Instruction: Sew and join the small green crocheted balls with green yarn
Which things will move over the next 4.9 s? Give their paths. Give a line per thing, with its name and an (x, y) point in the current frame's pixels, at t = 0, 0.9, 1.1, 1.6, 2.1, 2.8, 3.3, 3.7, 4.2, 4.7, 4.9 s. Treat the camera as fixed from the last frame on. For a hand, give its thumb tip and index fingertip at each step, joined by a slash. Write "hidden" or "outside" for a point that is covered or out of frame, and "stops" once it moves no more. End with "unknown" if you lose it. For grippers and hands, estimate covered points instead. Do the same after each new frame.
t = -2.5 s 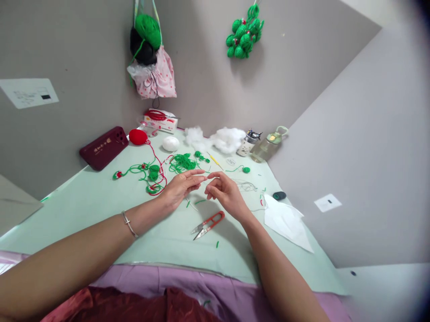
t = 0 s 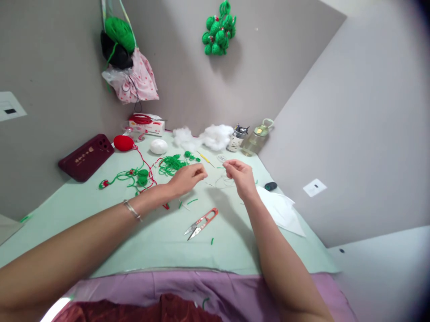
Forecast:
thin dark thread: (222, 182) (237, 181) (234, 180) (236, 180) (235, 184) (233, 185) stops
sewing needle: (220, 167) hidden hidden hidden (199, 176) (196, 173) (195, 170) (194, 176) stops
left hand: (205, 175)/(203, 180) (191, 190)/(191, 190) (189, 192)/(189, 192) (187, 164)/(195, 172) (189, 168)/(197, 186) (190, 172)/(197, 173) (189, 172)/(194, 173) (192, 179)/(200, 174) stops
right hand: (223, 165)/(223, 167) (198, 190)/(196, 193) (197, 194)/(195, 198) (197, 183)/(198, 186) (204, 174)/(204, 177) (205, 177)/(199, 175) (200, 180)/(197, 176) (200, 183)/(196, 184) (198, 183)/(195, 186) stops

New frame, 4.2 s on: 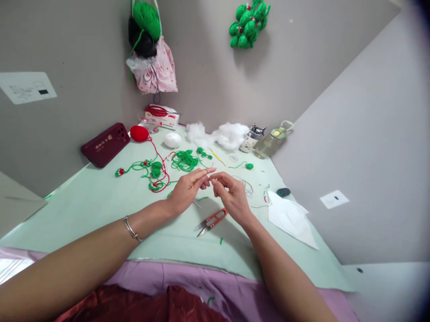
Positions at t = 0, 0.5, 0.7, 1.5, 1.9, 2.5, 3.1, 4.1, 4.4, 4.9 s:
thin dark thread: (248, 188) (248, 188) (248, 188) (249, 189) (248, 188) (246, 187) (249, 189) (230, 186) (229, 186) (220, 169)
sewing needle: (210, 174) (209, 175) (209, 175) (212, 172) (211, 170) (206, 173) (202, 166) (203, 167) (205, 167) (157, 128)
left hand: (209, 176)/(217, 170) (209, 176)/(217, 170) (208, 177)/(216, 170) (203, 180)/(214, 173) (203, 180)/(215, 175) (207, 174)/(204, 175) (197, 170)/(193, 171) (201, 168)/(201, 171) (202, 168)/(202, 171) (155, 134)/(157, 132)
right hand: (214, 181)/(210, 183) (214, 180)/(210, 184) (214, 181)/(210, 185) (213, 179)/(211, 184) (215, 176)/(211, 180) (213, 181)/(209, 182) (218, 177)/(215, 180) (245, 170)/(244, 172) (239, 180)/(239, 181) (266, 170)/(273, 172)

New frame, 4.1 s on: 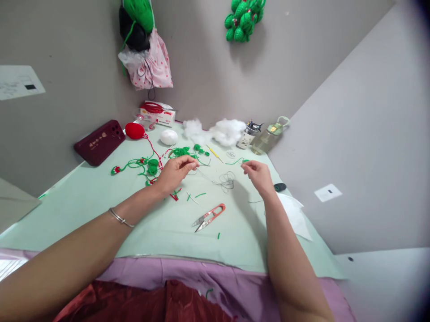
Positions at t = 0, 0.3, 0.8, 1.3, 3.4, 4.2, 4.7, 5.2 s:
thin dark thread: (227, 182) (226, 182) (217, 165) (209, 173) (207, 171) (216, 177) (222, 172) (232, 159)
sewing needle: (200, 164) (201, 164) (153, 125) (118, 110) (42, 62) (217, 166) (206, 155) (160, 127)
left hand: (198, 164)/(198, 167) (199, 164)/(199, 167) (151, 131)/(152, 129) (123, 117)/(122, 112) (77, 83)/(67, 67) (219, 166)/(214, 174) (205, 159)/(205, 157) (156, 129)/(158, 127)
right hand: (242, 166)/(241, 168) (236, 176)/(236, 177) (263, 165)/(269, 168) unknown

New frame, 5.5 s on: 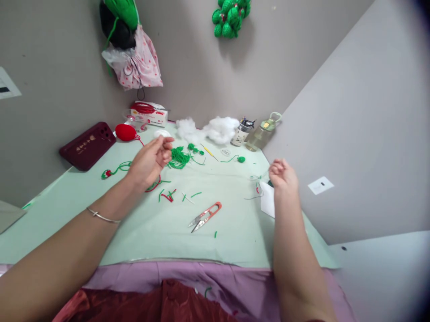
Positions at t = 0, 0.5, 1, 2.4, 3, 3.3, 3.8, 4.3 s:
thin dark thread: (228, 175) (196, 191) (213, 185) (209, 186) (213, 185) (213, 185) (206, 188) (202, 189)
left hand: (161, 136)/(171, 140) (187, 148)/(196, 158) (198, 168)/(200, 173) (201, 179)/(192, 178) (198, 175)/(194, 172) (198, 168)/(196, 172) (200, 180)/(201, 186) (200, 177)/(191, 176)
right hand: (275, 156)/(281, 159) (201, 176)/(196, 186) (215, 164)/(214, 175) (209, 169)/(208, 179) (217, 163)/(215, 173) (214, 167)/(213, 175) (205, 173)/(203, 184) (205, 175)/(204, 184)

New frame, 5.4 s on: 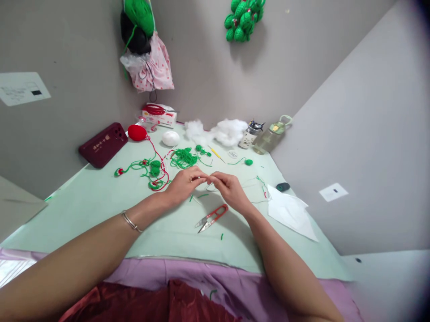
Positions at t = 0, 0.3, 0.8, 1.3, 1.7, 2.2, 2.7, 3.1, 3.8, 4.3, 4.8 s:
thin dark thread: (211, 189) (211, 187) (211, 187) (212, 188) (213, 188) (219, 186) (212, 189) (210, 188) (217, 187) (203, 193) (207, 190)
left hand: (207, 179)/(210, 183) (207, 181)/(203, 182) (202, 167)/(193, 166) (208, 179)/(209, 175) (212, 185)/(213, 179) (207, 171)/(205, 175) (206, 178)/(209, 181) (206, 180)/(202, 180) (209, 179)/(205, 179) (206, 173)/(207, 174) (205, 180)/(203, 183)
right hand: (210, 177)/(208, 187) (213, 175)/(211, 185) (213, 176)/(212, 186) (215, 176)/(214, 187) (217, 176)/(215, 186) (221, 169)/(218, 178) (209, 180)/(207, 188) (212, 177)/(209, 186) (218, 171)/(216, 180) (204, 183)/(202, 190) (210, 179)/(208, 188)

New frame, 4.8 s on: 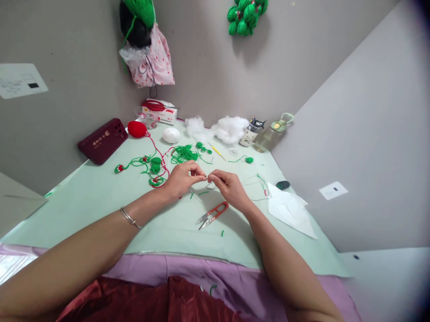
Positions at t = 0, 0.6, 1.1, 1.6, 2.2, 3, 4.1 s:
small green crocheted ball with yarn tail: (249, 159) (249, 159) (249, 159) (249, 159) (203, 166) (199, 164) (208, 172)
thin dark thread: (208, 187) (209, 187) (236, 182) (229, 177) (199, 205) stops
sewing needle: hidden hidden hidden (249, 157) (236, 163) (210, 177) (213, 165)
left hand: (206, 178)/(204, 180) (208, 170)/(198, 169) (165, 135)/(156, 136) (202, 194)/(207, 194) (210, 173)/(208, 168) (200, 158)/(200, 162) (211, 179)/(211, 169)
right hand: (211, 176)/(209, 185) (211, 175)/(211, 186) (273, 148)/(266, 154) (249, 150)/(250, 155) (207, 165)/(214, 180) (214, 173)/(213, 178) (211, 177)/(214, 179)

